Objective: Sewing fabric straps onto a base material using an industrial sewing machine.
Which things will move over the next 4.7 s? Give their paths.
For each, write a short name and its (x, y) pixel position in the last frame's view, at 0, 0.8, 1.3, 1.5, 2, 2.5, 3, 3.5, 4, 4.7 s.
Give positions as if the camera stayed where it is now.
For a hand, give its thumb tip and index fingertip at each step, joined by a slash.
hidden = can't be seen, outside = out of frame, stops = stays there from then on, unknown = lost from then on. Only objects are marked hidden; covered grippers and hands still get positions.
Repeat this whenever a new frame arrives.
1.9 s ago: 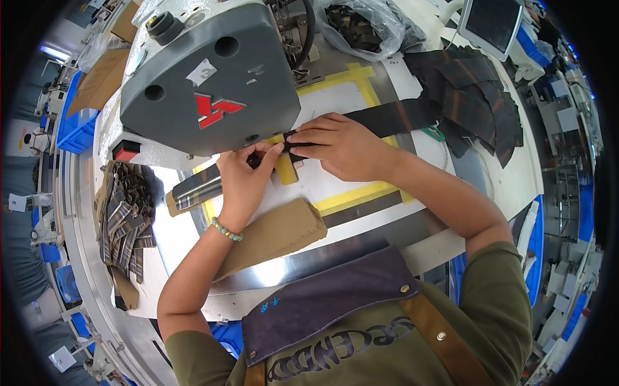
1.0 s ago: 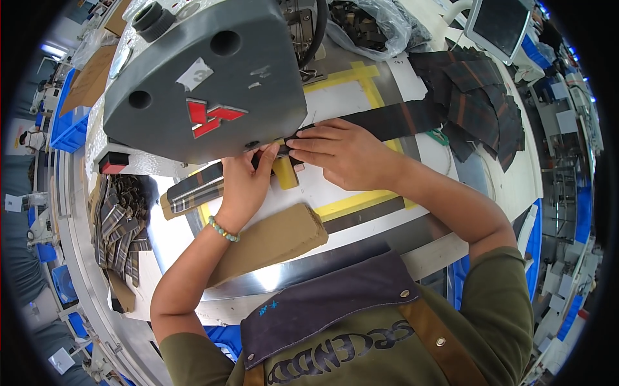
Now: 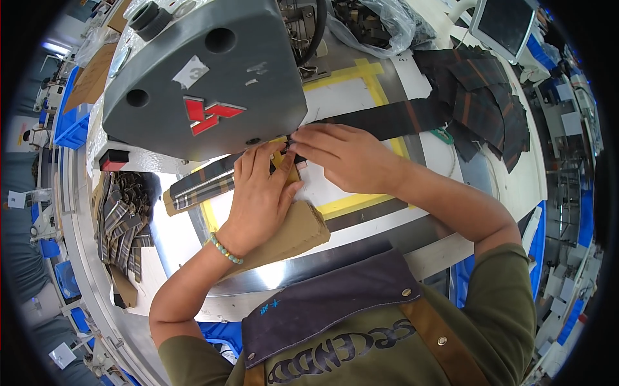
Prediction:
long dark plaid fabric strip with tan end: (294, 144) (293, 144) (294, 141) (293, 141) (296, 121) (295, 121) (291, 137) stops
left hand: (294, 184)/(292, 152) (271, 182)/(267, 143) (277, 194)/(274, 146) (281, 195)/(275, 146) (276, 172)/(267, 135) (265, 157)/(262, 138) (270, 168)/(271, 137) (270, 172)/(269, 138) (270, 174)/(267, 141) (273, 178)/(267, 142)
right hand: (323, 163)/(300, 148) (323, 164)/(302, 148) (324, 164)/(299, 147) (322, 163)/(297, 146) (309, 142)/(296, 128) (315, 139)/(303, 132) (313, 153)/(295, 134) (324, 142)/(302, 130) (321, 148)/(303, 130) (314, 166)/(310, 134)

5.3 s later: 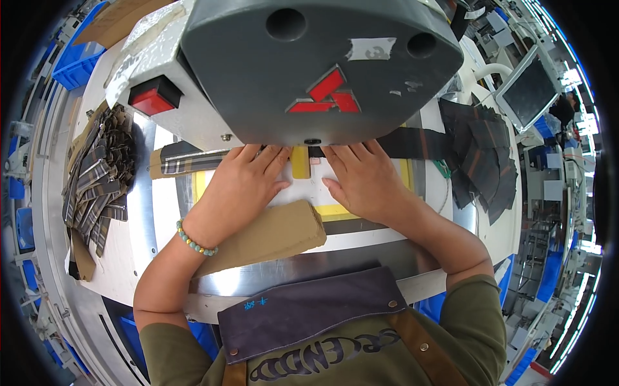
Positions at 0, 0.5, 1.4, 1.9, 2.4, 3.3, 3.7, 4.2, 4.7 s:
left hand: (280, 186)/(286, 148) (280, 187)/(285, 150) (262, 179)/(283, 147) (265, 176)/(281, 145) (266, 175)/(281, 146) (262, 176)/(283, 149) (265, 177)/(283, 149) (259, 178)/(283, 143) (241, 176)/(260, 140)
right hand: (326, 182)/(326, 145) (324, 186)/(324, 149) (324, 182)/(324, 144) (324, 179)/(323, 139) (324, 178)/(323, 139) (323, 182)/(323, 143) (323, 185)/(323, 146) (329, 171)/(324, 141) (330, 168)/(321, 148)

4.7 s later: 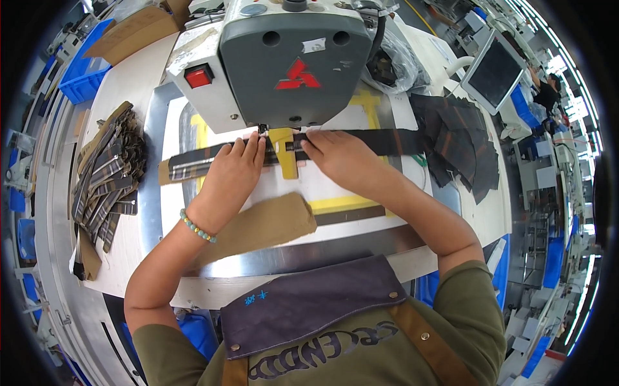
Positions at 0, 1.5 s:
long dark plaid fabric strip with tan end: (298, 148) (313, 203)
green thread snips: (419, 160) (322, 168)
left hand: (243, 169)/(259, 138) (285, 209)/(306, 182)
right hand: (319, 158)/(310, 142) (315, 177)/(307, 167)

